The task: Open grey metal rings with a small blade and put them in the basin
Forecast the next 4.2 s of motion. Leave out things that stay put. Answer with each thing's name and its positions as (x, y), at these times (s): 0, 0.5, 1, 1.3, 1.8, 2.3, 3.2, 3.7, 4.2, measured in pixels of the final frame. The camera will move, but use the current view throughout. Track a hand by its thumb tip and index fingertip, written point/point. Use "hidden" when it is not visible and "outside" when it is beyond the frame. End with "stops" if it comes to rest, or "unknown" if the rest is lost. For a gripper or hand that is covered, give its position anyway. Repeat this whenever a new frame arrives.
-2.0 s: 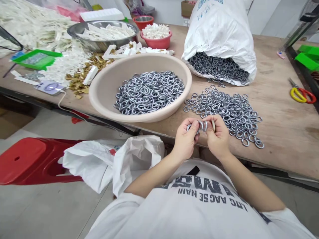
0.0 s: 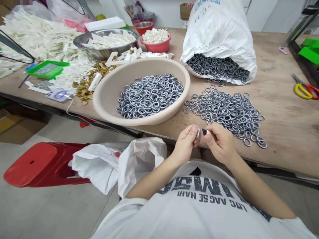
small blade with white handle: (205, 132) (206, 123) (191, 98) (192, 113) (191, 113) (189, 113) (203, 131) (203, 138) (206, 136)
grey metal ring: (198, 132) (206, 146) (188, 130) hidden hidden hidden hidden hidden hidden
grey metal ring: hidden hidden (186, 110) (185, 118) (186, 122) (185, 123) (199, 132) (200, 135) (186, 135)
left hand: (198, 126)/(196, 138) (204, 135)/(202, 146) (188, 125)/(191, 126) (184, 122)/(185, 125) (185, 122)/(185, 123) (179, 120)/(181, 126) (197, 125)/(198, 134) (201, 127)/(200, 135) (189, 127)/(192, 127)
right hand: (202, 134)/(204, 134) (205, 128)/(210, 136) (185, 102)/(193, 96) (189, 115)/(191, 108) (185, 102)/(187, 96) (187, 117)/(188, 109) (201, 133)/(202, 137) (199, 141)/(208, 145) (203, 137)/(207, 135)

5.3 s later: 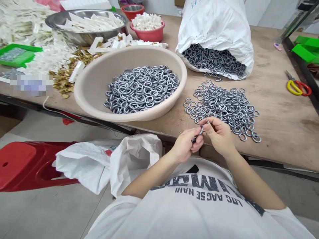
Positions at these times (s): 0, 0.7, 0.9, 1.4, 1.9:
small blade with white handle: (209, 123) (208, 127) (208, 128) (215, 133) (206, 138)
grey metal ring: (201, 130) (211, 139) (190, 126) hidden hidden
left hand: (201, 127)/(197, 140) (209, 134)/(202, 146) (193, 125)/(198, 125) (206, 129)/(206, 140) (205, 130)/(201, 139)
right hand: (204, 126)/(202, 125) (216, 122)/(216, 129) (205, 129)/(208, 127) (206, 135)/(207, 135) (204, 141)/(208, 143)

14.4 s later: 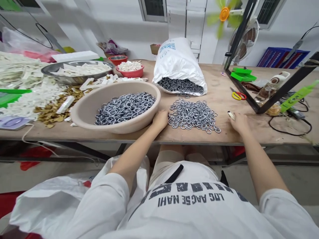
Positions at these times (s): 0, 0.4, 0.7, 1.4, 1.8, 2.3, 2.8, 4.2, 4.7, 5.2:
small blade with white handle: (231, 115) (230, 111) (230, 112) (229, 115) (228, 114) (227, 113) (225, 114) (227, 111) (195, 117) (182, 118)
left hand: (167, 115)/(170, 115) (169, 114)/(172, 113) (169, 114)/(171, 112) (169, 114)/(171, 112) (170, 114)/(172, 112) (169, 114)/(171, 112) (169, 114)/(171, 112) (169, 113)/(170, 112) (179, 120)/(178, 121) (178, 124)/(178, 130)
right hand: (229, 118)/(233, 114) (232, 115)/(233, 111) (232, 115)/(232, 111) (227, 114)/(228, 113) (226, 113)/(228, 115) (226, 114)/(229, 115) (226, 115)/(229, 116) (228, 113)/(230, 114) (191, 120)/(191, 118) (178, 121)/(182, 127)

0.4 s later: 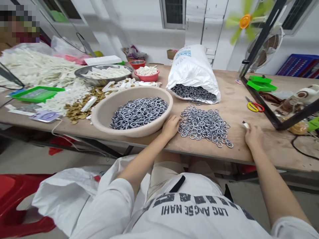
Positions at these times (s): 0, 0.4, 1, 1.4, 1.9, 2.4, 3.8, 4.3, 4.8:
small blade with white handle: (246, 125) (246, 126) (244, 128) (243, 127) (242, 127) (240, 127) (242, 125) (207, 130) (193, 131)
left hand: (180, 122)/(182, 120) (180, 122)/(183, 120) (180, 122)/(182, 121) (181, 122)/(183, 120) (180, 122)/(182, 120) (180, 122)/(182, 120) (180, 121)/(181, 120) (190, 131)/(189, 132) (189, 135)/(188, 141)
right hand: (248, 128)/(249, 124) (247, 129)/(248, 124) (241, 127)/(243, 126) (240, 126)/(243, 128) (241, 127)/(243, 128) (241, 127)/(243, 129) (243, 127)/(245, 127) (203, 133)/(203, 129) (189, 132)/(192, 139)

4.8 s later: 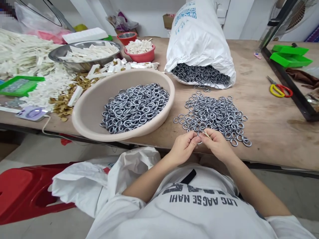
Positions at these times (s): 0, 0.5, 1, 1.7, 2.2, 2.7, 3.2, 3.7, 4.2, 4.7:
small blade with white handle: (206, 134) (205, 135) (209, 129) (201, 129) (196, 129) (202, 138) (197, 142) (191, 133) (199, 141) (193, 147)
grey metal ring: (199, 139) (198, 132) (199, 137) (194, 147) (175, 141) hidden hidden hidden hidden hidden
grey metal ring: hidden hidden hidden hidden hidden (195, 136) (194, 138) (179, 142) hidden hidden
left hand: (199, 137)/(197, 143) (197, 132)/(198, 143) (198, 130)/(197, 142) (193, 138)/(192, 152) (175, 136)/(179, 134) (193, 134)/(194, 142) (192, 132)/(192, 142) (177, 137)/(182, 138) (190, 137)/(191, 143) (190, 137)/(189, 146)
right hand: (199, 134)/(203, 141) (197, 138)/(196, 133) (202, 131)/(201, 135) (201, 132)/(203, 138) (193, 130)/(196, 133) (194, 139)/(196, 134) (196, 146)/(199, 149) (192, 135)/(193, 133) (192, 140)/(193, 141) (192, 152)/(197, 153)

